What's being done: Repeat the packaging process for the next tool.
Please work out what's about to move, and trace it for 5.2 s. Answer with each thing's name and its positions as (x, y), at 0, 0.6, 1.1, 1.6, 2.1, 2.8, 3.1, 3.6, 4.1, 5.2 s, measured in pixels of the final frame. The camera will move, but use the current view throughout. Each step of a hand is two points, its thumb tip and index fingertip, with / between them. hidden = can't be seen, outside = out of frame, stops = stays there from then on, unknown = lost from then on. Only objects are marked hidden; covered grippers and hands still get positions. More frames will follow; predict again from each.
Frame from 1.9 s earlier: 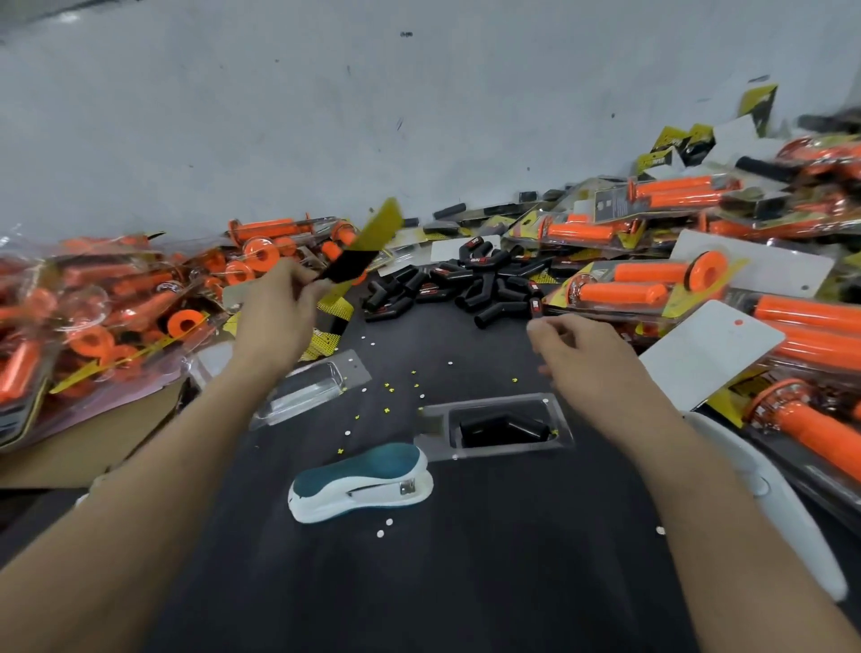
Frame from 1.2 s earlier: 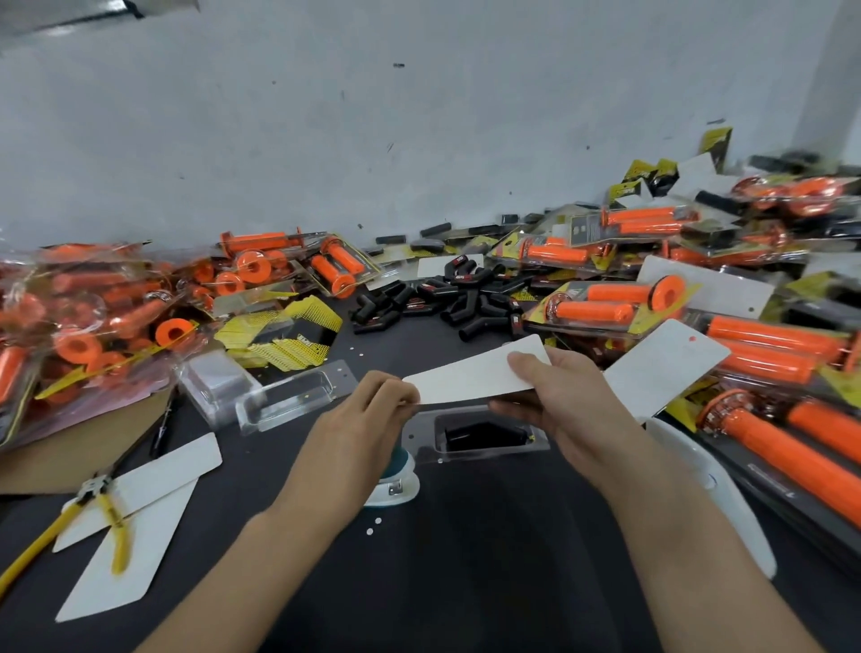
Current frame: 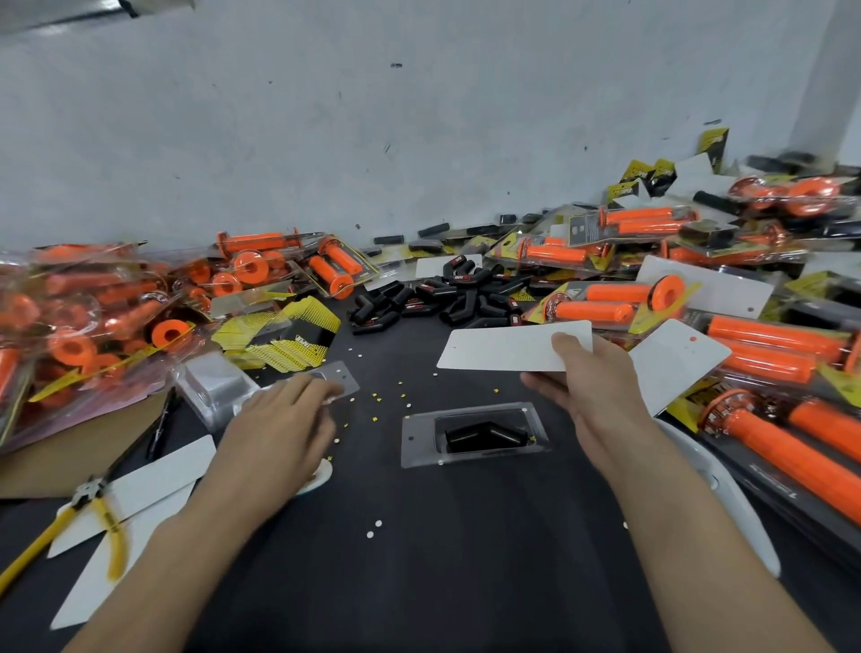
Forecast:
teal and white stapler: (307, 474) (247, 495) (247, 495) (247, 495) (247, 495) (247, 495) (247, 495) (247, 495) (247, 495) (335, 485)
yellow and black backing card with white back: (515, 346) (414, 375) (391, 451) (373, 491) (368, 486) (448, 472) (470, 462) (479, 462) (445, 428) (429, 475)
clear plastic blister shell: (474, 435) (474, 435) (490, 456) (470, 463) (461, 475) (512, 452) (526, 433) (487, 432) (440, 430) (428, 468)
black angled plastic part: (486, 436) (486, 436) (496, 457) (483, 468) (481, 464) (515, 452) (499, 447) (472, 439) (444, 430) (439, 465)
left hand: (326, 411)/(337, 395) (408, 413)/(401, 386) (375, 486)/(378, 455) (360, 518)/(359, 495) (358, 530)/(357, 499) (436, 498)/(425, 458) (462, 473)/(456, 432) (442, 528)/(440, 481) (382, 418)/(389, 419) (341, 397)/(362, 438)
right hand: (557, 339)/(545, 331) (499, 325)/(483, 326) (539, 430)/(515, 389) (480, 412)/(467, 380) (465, 457)/(447, 426) (502, 409)/(490, 374) (490, 445)/(509, 386) (512, 441)/(509, 392) (460, 403)/(472, 395) (432, 417)/(444, 435)

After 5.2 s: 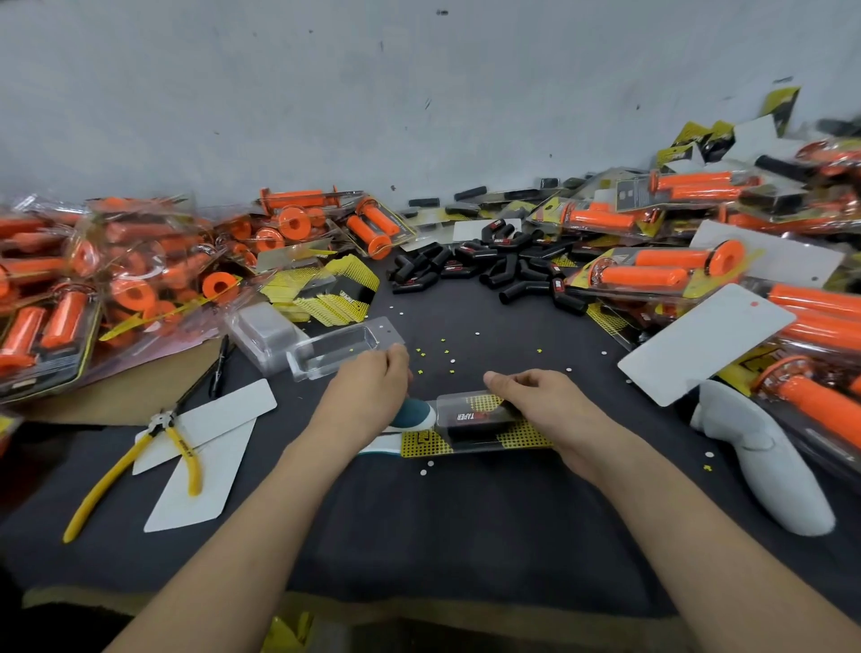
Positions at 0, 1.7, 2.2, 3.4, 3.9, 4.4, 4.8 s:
teal and white stapler: (391, 425) (334, 447) (388, 428) (377, 430) stops
yellow and black backing card with white back: (476, 424) (482, 442) (443, 442) (590, 303) outside hidden hidden
clear plastic blister shell: (476, 417) (499, 430) (452, 428) (593, 304) outside hidden hidden
black angled plastic part: (480, 419) hidden hidden (597, 307) outside hidden hidden
right hand: (481, 370)/(491, 389) (357, 377)/(355, 403) (427, 396)/(430, 365) (699, 257)/(713, 234) unknown

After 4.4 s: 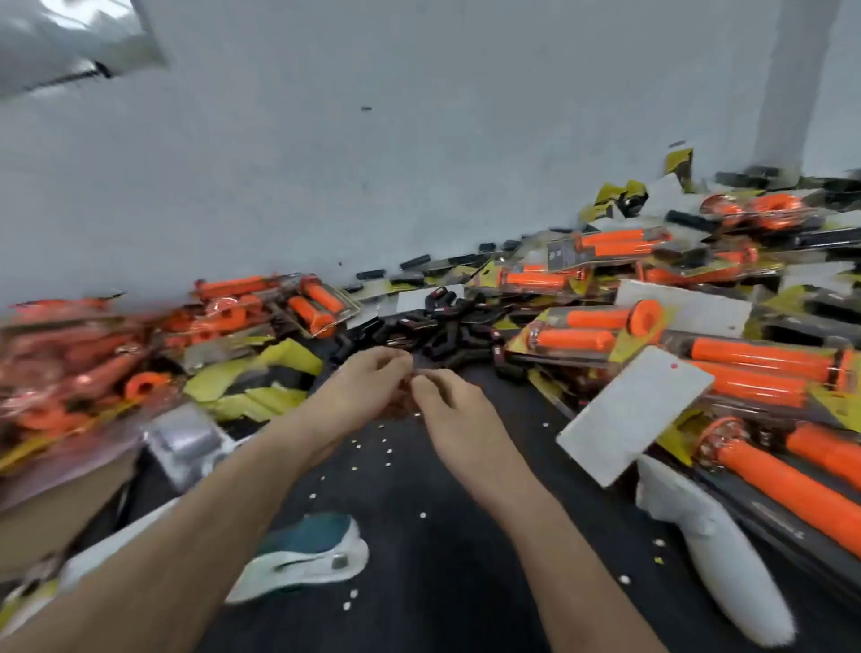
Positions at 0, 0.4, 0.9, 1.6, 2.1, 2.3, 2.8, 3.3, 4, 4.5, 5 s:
clear plastic blister shell: (261, 455) (261, 455) (268, 444) (457, 457) (468, 478) (468, 478) (468, 478) (493, 472) (476, 466) (443, 474) (443, 474)
black angled plastic part: hidden hidden hidden (452, 361) (462, 344) (446, 352) (453, 421) (494, 461) (483, 468) (465, 478) (465, 478)
yellow and black backing card with white back: hidden hidden hidden hidden hidden hidden hidden hidden hidden (240, 377) (264, 370)
left hand: (408, 355)/(420, 365) (225, 403)/(220, 405) (254, 421)/(260, 420) (412, 362)/(408, 397) (448, 352)/(443, 365) (436, 353)/(452, 364) (421, 445)/(431, 438) (469, 474)/(468, 451) (451, 461)/(445, 452) (310, 396)/(317, 381) (263, 400)/(271, 390)
right hand: (421, 373)/(412, 379) (355, 421)/(345, 414) (365, 419)/(356, 412) (479, 438)/(459, 428) (466, 417)/(458, 397) (478, 376)/(476, 362) (452, 431)/(442, 395) (524, 437)/(487, 410) (502, 450)/(459, 425) (489, 423)/(454, 414) (472, 409)/(443, 402)

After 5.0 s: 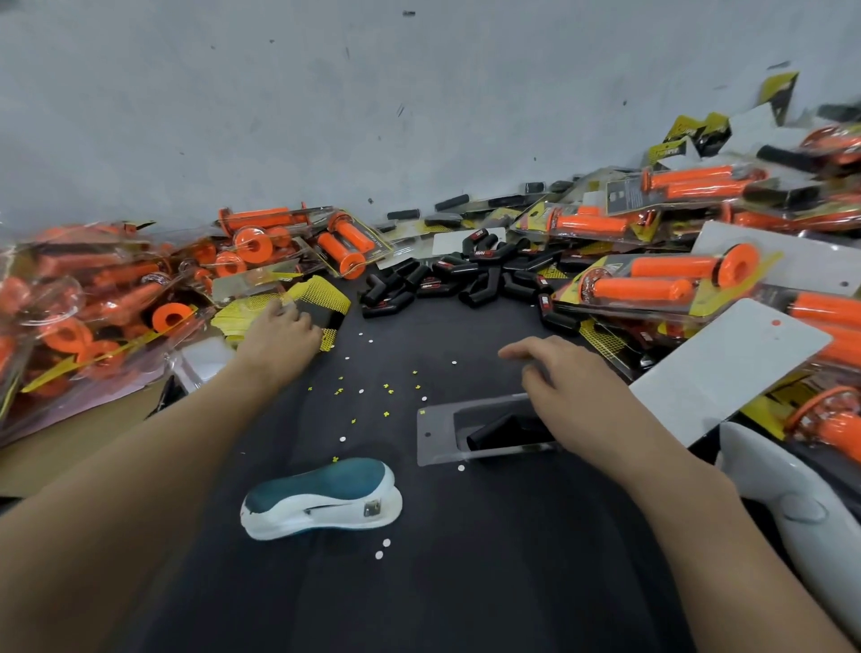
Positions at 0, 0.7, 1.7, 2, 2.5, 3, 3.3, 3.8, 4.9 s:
yellow and black backing card with white back: (299, 304) (328, 272) (372, 368) (370, 371) (380, 368) (387, 369) (363, 390) (393, 431) (436, 424)
left hand: (297, 336)/(306, 327) (311, 259)/(302, 276) (292, 381)/(318, 365) (311, 365)/(315, 339) (318, 358)/(324, 328) (405, 408)/(398, 368) (380, 410)/(388, 385) (407, 447)/(411, 423) (450, 425)/(457, 388)
right hand: (531, 359)/(497, 349) (526, 348)/(504, 324) (433, 360)/(426, 359) (437, 363)/(428, 360) (450, 362)/(441, 351) (450, 361)/(436, 355) (471, 368)/(461, 353) (500, 396)/(481, 389) (480, 385)/(467, 362)

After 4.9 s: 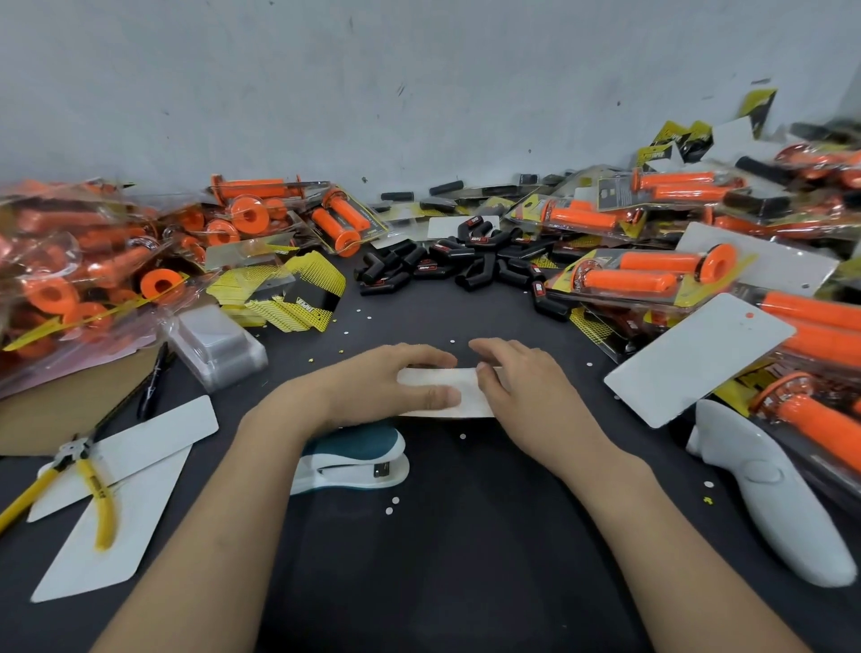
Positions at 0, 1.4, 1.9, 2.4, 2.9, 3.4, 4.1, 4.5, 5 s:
teal and white stapler: (344, 459) (344, 459) (339, 460) (341, 457) (343, 459) (337, 459) (324, 462) (320, 461) (330, 467)
clear plastic blister shell: hidden (516, 366) (486, 441) (470, 442) (446, 446) (443, 448) (447, 463) (433, 463) (431, 464)
black angled plastic part: hidden (518, 365) (491, 437) (474, 436) (450, 442) (446, 442) (448, 455) (439, 453) (432, 454)
yellow and black backing card with white back: (449, 392) (502, 375) (487, 454) (471, 454) (447, 459) (445, 463) (452, 476) (431, 476) (425, 476)
left hand: (459, 395)/(462, 362) (424, 356)/(427, 357) (384, 341)/(393, 371) (395, 334)/(406, 383) (398, 339)/(407, 384) (407, 356)/(397, 396) (395, 390)/(395, 385) (389, 388)/(393, 394) (394, 387)/(398, 396)
right hand: (484, 361)/(471, 340) (556, 316)/(535, 339) (508, 421)/(507, 389) (494, 422)/(492, 391) (468, 430)/(468, 397) (469, 432)/(463, 402) (388, 346)/(389, 331) (437, 391)/(450, 429) (419, 386)/(448, 435)

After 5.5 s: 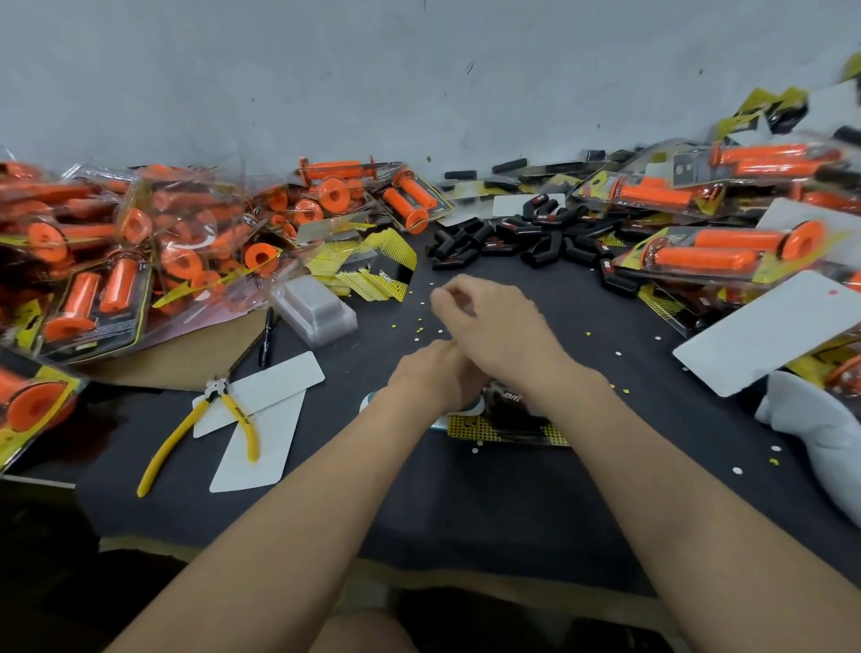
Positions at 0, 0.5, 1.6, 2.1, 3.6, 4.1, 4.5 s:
teal and white stapler: (422, 411) (408, 409) (460, 387) stops
clear plastic blister shell: (511, 415) (511, 415) (607, 333) hidden hidden hidden hidden
yellow and black backing card with white back: (509, 425) (509, 425) (609, 335) (739, 305) outside hidden hidden
left hand: (472, 367)/(473, 353) (468, 385)/(459, 350) (549, 300)/(544, 317) (655, 281)/(671, 307) outside (465, 253)/(476, 258) (356, 285)/(342, 277)
right hand: (437, 293)/(436, 314) (428, 325)/(404, 360) (675, 277)/(609, 304) (825, 282)/(770, 291) outside (529, 278)/(524, 252) (490, 292)/(480, 275)

